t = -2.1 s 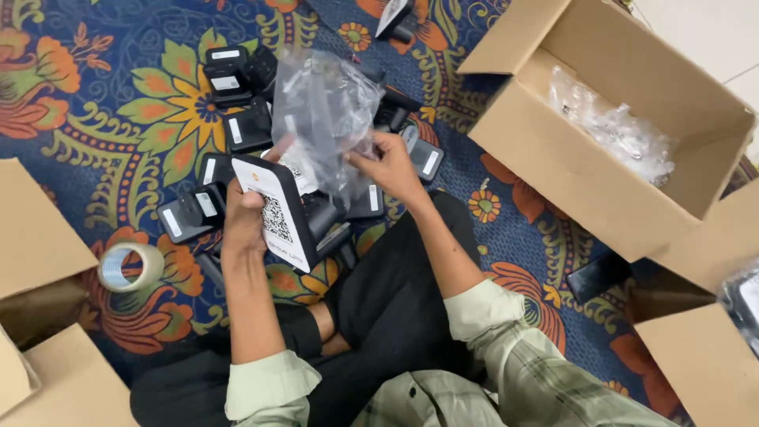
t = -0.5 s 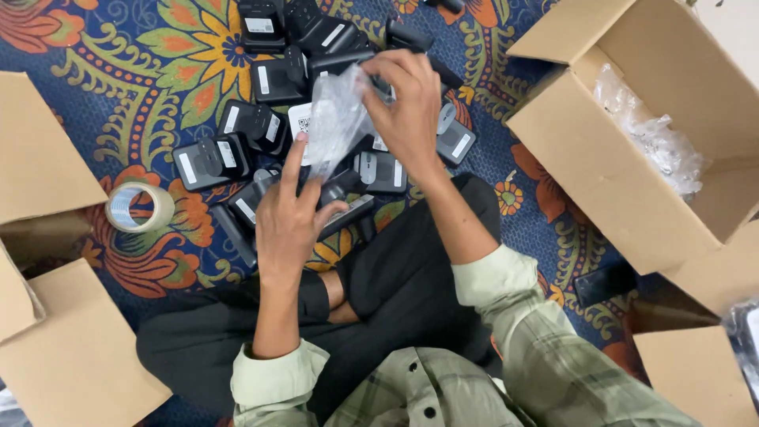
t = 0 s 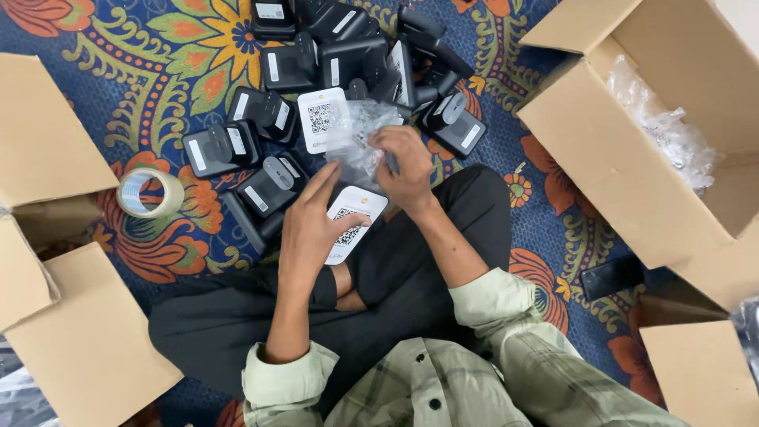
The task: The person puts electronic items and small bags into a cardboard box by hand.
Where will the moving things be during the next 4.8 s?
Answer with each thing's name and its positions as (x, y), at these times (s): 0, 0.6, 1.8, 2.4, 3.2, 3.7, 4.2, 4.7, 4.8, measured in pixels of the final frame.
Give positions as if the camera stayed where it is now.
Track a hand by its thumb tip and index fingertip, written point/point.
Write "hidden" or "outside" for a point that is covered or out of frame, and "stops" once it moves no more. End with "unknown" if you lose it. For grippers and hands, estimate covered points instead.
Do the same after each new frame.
black QR code payment device: (349, 223) (345, 220) (357, 192) (352, 163) (309, 187) (318, 198) (299, 177) (299, 178) (300, 170)
clear plastic bag: (362, 136) (360, 128) (346, 98) (270, 147) (277, 153) (299, 158) (290, 151) (296, 143) (301, 145)
left hand: (370, 221)/(336, 170) (359, 211)/(323, 160) (332, 191)/(323, 172) (334, 194)/(328, 197) (298, 202)/(286, 203) (280, 197)/(298, 197) (256, 192)/(283, 170) (254, 191)/(286, 165) (253, 198)/(274, 180)
right hand: (380, 150)/(374, 139) (376, 138)/(382, 129) (385, 182)/(374, 190) (377, 168)/(371, 175) (336, 194)/(333, 185) (328, 182)/(335, 152) (341, 196)/(337, 194) (349, 184)/(344, 187) (343, 193)/(340, 197)

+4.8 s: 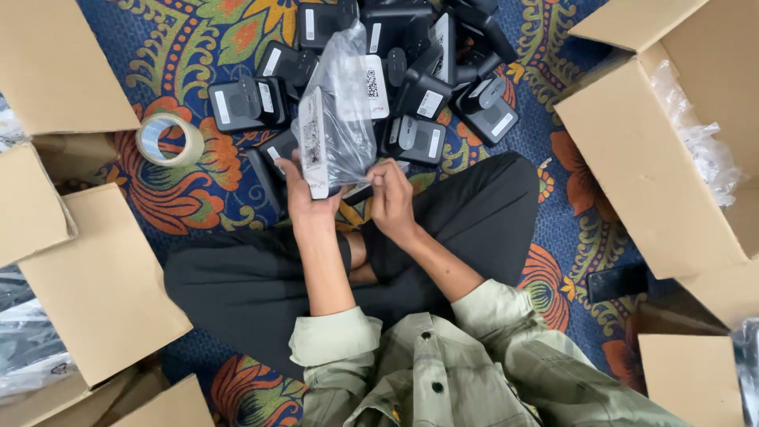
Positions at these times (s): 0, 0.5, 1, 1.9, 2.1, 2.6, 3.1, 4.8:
black QR code payment device: (328, 142) (332, 138) (362, 132) (354, 111) (353, 121) (353, 117) (332, 94) hidden
clear plastic bag: (339, 116) (350, 118) (356, 113) (351, 100) (356, 101) (343, 108) (345, 124) hidden
left hand: (277, 161)/(301, 148) (299, 146)/(306, 147) (289, 145)/(322, 137) (291, 71)/(300, 75) (293, 73)/(314, 83) (234, 156)/(268, 149) (330, 87)/(317, 75) unknown
right hand: (376, 171)/(372, 174) (364, 171)/(363, 168) (368, 147)/(373, 161) (396, 87)/(407, 114) (406, 99)/(422, 82) (370, 98)/(351, 85) (392, 195)/(381, 190) unknown

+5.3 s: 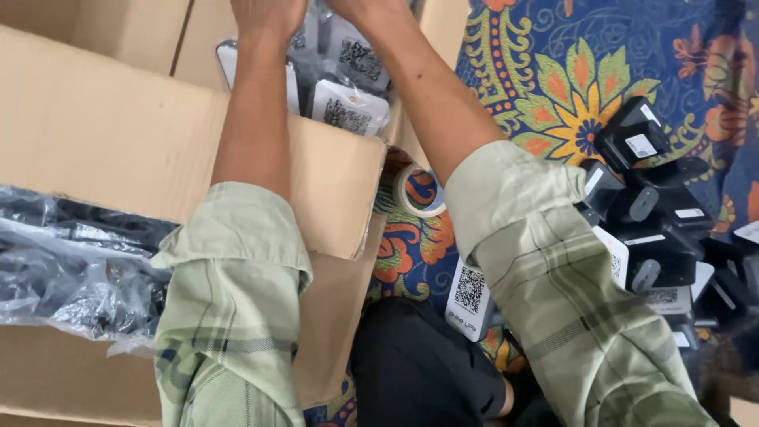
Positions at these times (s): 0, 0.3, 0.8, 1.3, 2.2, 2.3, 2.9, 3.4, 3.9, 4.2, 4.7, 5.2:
black QR code payment device: (598, 187) (598, 187) (525, 199) (581, 222) outside outside outside outside outside outside outside (609, 364)
clear plastic bag: hidden hidden hidden hidden hidden hidden outside outside outside outside (695, 258) (558, 201)

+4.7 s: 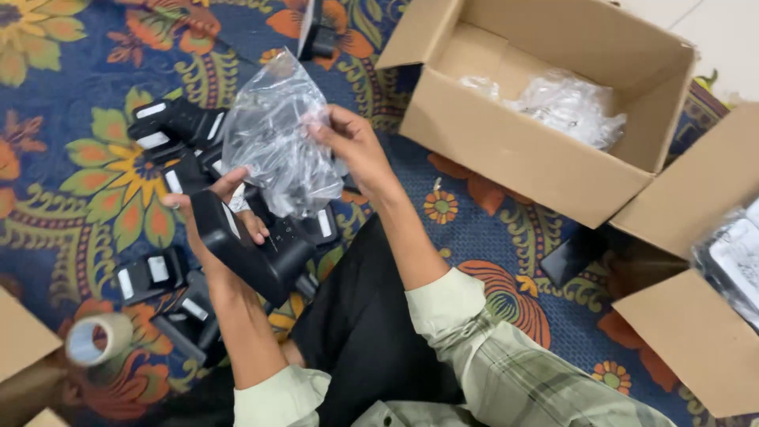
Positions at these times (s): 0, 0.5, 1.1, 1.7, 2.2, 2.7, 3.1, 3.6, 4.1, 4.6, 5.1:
black QR code payment device: (251, 247) (189, 319) (219, 301) (253, 228) (271, 211) (262, 214) (259, 247) (255, 238) (266, 250) (245, 231) (218, 246)
clear plastic bag: (282, 136) (194, 196) (199, 203) (148, 217) (161, 233) (162, 241) (156, 231) (188, 237) (188, 223) (177, 218) (197, 232)
left hand: (163, 204)/(241, 176) (95, 311)/(167, 253) (147, 283)/(195, 248) (151, 280)/(159, 235) (205, 264)/(201, 274) (229, 253)/(225, 266) (199, 266)/(202, 256) (214, 265)/(217, 264) (225, 271)/(226, 256) (224, 277)/(221, 271) (194, 274)/(206, 278)
right hand: (312, 130)/(304, 123) (272, 196)/(268, 184) (269, 181)/(235, 148) (259, 228)/(259, 220) (283, 195)/(269, 203) (270, 201)/(259, 207) (263, 235)/(256, 223) (259, 225)/(248, 207) (265, 238)/(264, 228) (255, 219)/(273, 198) (250, 227)/(248, 232)

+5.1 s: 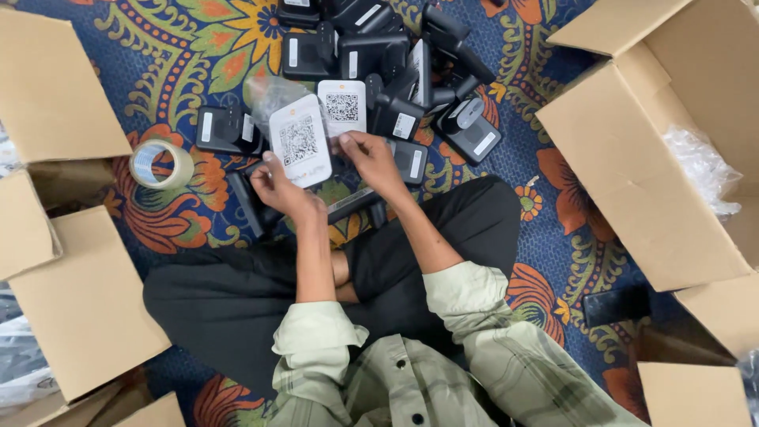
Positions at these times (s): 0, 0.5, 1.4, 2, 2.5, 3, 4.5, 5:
black QR code payment device: (300, 142) (303, 131) (301, 130) (317, 118) (335, 146) (341, 137) (340, 139) (333, 155)
clear plastic bag: (288, 119) (299, 104) (297, 115) (318, 130) (352, 166) (319, 153) (335, 154) (330, 143)
left hand: (266, 157)/(272, 167) (234, 148)/(251, 131) (288, 152)/(298, 142) (280, 98)/(266, 139) (290, 132)/(313, 157) (254, 124)/(273, 130) (335, 145)/(317, 136) (287, 111)/(294, 138)
right hand: (341, 139)/(333, 143) (338, 155)/(347, 164) (328, 146)/(334, 166) (334, 121)/(347, 143) (355, 126)/(373, 146) (351, 135)/(369, 141) (377, 112)/(386, 123) (361, 127)/(368, 119)

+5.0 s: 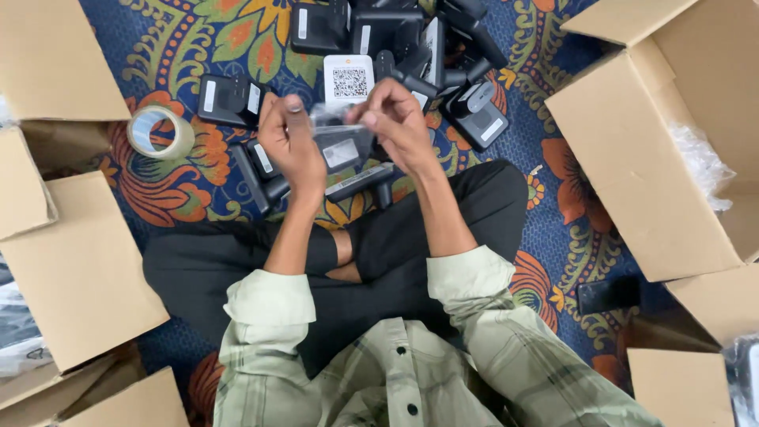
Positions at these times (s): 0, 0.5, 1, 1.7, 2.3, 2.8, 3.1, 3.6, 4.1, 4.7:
black QR code payment device: (339, 145) (349, 134) (358, 114) (405, 88) (337, 120) (195, 119) outside outside outside hidden
clear plastic bag: (337, 133) (326, 130) (359, 146) (395, 114) (336, 118) (181, 105) outside outside outside hidden
left hand: (296, 97)/(300, 125) (263, 140)/(275, 142) (345, 135)/(348, 117) (351, 156)/(344, 144) (286, 97)/(336, 88) (180, 101)/(164, 91) unknown
right hand: (369, 118)/(376, 111) (360, 124)/(346, 115) (387, 219)/(376, 220) (386, 134)/(411, 98) (379, 165)/(368, 98) (204, 116)/(181, 69) outside outside outside outside

